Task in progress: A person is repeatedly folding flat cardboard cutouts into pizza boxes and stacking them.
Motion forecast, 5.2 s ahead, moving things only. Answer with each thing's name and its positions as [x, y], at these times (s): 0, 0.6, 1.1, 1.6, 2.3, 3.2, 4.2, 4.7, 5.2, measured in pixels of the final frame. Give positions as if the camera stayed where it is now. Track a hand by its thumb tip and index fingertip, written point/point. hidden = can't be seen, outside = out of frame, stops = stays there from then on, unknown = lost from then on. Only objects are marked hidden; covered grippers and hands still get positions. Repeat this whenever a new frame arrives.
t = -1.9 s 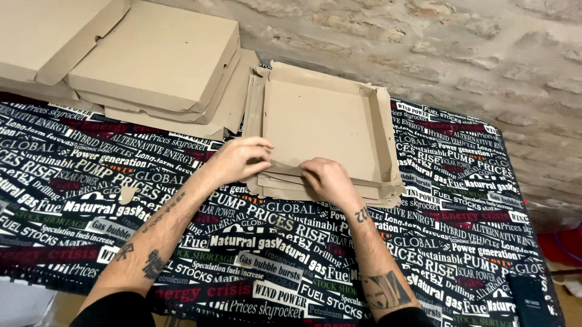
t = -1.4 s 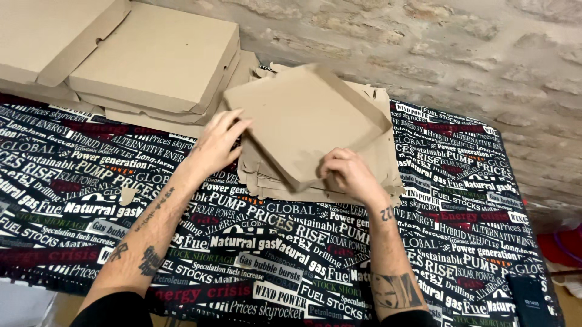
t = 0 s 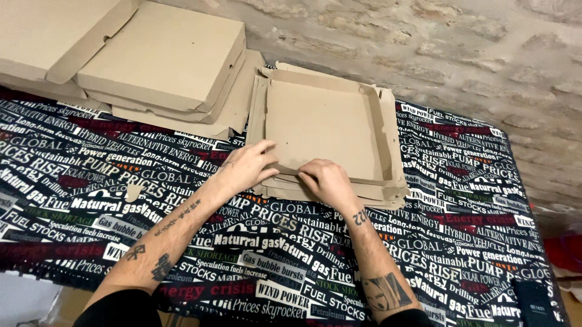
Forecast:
cardboard pizza box lid: [325, 126] [270, 79] [162, 55] [159, 51] stops
cardboard pizza box base: hidden [298, 176] [298, 176] [315, 150] [337, 125] [339, 127] [321, 125] [319, 120] [357, 142]
left hand: [279, 172]/[280, 155] [181, 119]/[178, 116] [81, 93]/[59, 67] [100, 79]/[92, 67] [266, 158]/[271, 150] [278, 157]/[280, 155] [308, 208]/[321, 176] [312, 196]/[312, 193] [299, 198]/[298, 197]
right hand: [301, 174]/[297, 173] [390, 141]/[396, 126] [347, 154]/[348, 140] [307, 187]/[304, 177] [334, 156]/[328, 152] [321, 166]/[316, 167] [351, 195]/[344, 172] [338, 192]/[337, 180] [325, 192]/[328, 194]

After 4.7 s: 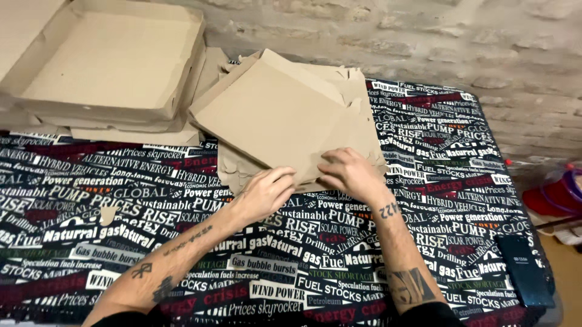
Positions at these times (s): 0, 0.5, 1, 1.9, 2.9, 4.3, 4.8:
cardboard pizza box lid: [109, 58] [109, 58] [109, 58] [109, 58] [109, 58] [105, 69] [273, 83]
cardboard pizza box base: [277, 116] [319, 131] [321, 132] [280, 115] [308, 133] [305, 138] [327, 184]
left hand: [295, 189]/[295, 186] [282, 193]/[280, 193] [284, 193]/[285, 184] [311, 190]/[311, 187] [290, 197]/[282, 198] [99, 181]/[14, 121] [97, 148]/[107, 110]
right hand: [320, 181]/[318, 169] [307, 184]/[310, 185] [296, 188]/[296, 187] [323, 176]/[322, 173] [302, 199]/[297, 189] [367, 157]/[376, 144] [377, 162]/[376, 160]

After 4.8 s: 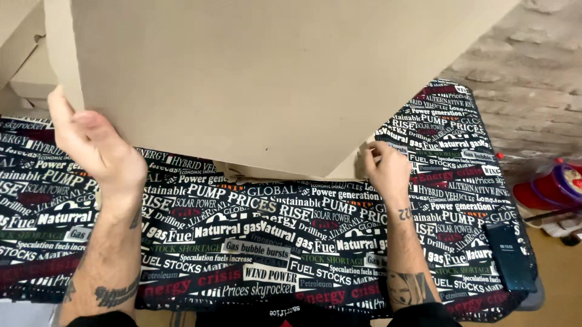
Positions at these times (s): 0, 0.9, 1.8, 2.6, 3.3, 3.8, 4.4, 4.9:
cardboard pizza box lid: [264, 68] [303, 112] [287, 179] [301, 195] [299, 189] [297, 188] [297, 178] [132, 72]
left hand: [83, 123]/[94, 89] [242, 161]/[228, 167] [227, 243]/[214, 219] [229, 173]/[215, 154] [240, 116]/[230, 129] [237, 108]/[232, 108] [234, 116]/[237, 103] [28, 90]/[7, 93]
right hand: [368, 151]/[367, 150] [364, 163]/[370, 148] [357, 224]/[367, 202] [376, 187]/[381, 175] [349, 123]/[349, 133] [356, 118]/[359, 118] [365, 113]/[360, 108] [373, 115]/[361, 112]

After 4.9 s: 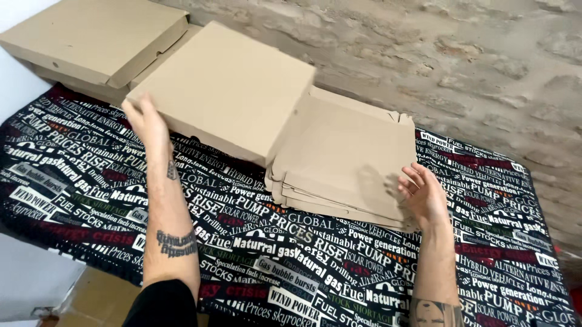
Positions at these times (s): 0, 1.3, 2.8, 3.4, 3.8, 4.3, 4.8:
cardboard pizza box lid: [223, 91] [202, 62] stops
cardboard pizza box cutout: [350, 154] [353, 145] [355, 145] [360, 145] [351, 149] [349, 145] [354, 144]
left hand: [151, 90]/[134, 89] [267, 152]/[280, 134] [295, 177]/[295, 177] [310, 179]/[316, 168] [282, 163]/[298, 146] [312, 182]/[312, 177] [295, 188]/[301, 181]
right hand: [426, 170]/[414, 165] [358, 189]/[350, 183] [347, 196]/[347, 190] [351, 190]/[342, 186] [370, 194]/[361, 196] [363, 185]/[368, 168] [360, 189]/[354, 185]

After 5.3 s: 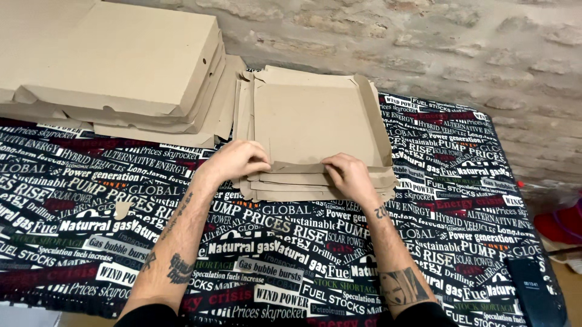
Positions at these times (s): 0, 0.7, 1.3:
cardboard pizza box cutout: [314, 123] [318, 126] [303, 130]
left hand: [268, 172]/[270, 169] [266, 161]/[278, 153] [269, 173]/[270, 170]
right hand: [328, 168]/[321, 165] [323, 174]/[312, 175] [337, 165]/[337, 145]

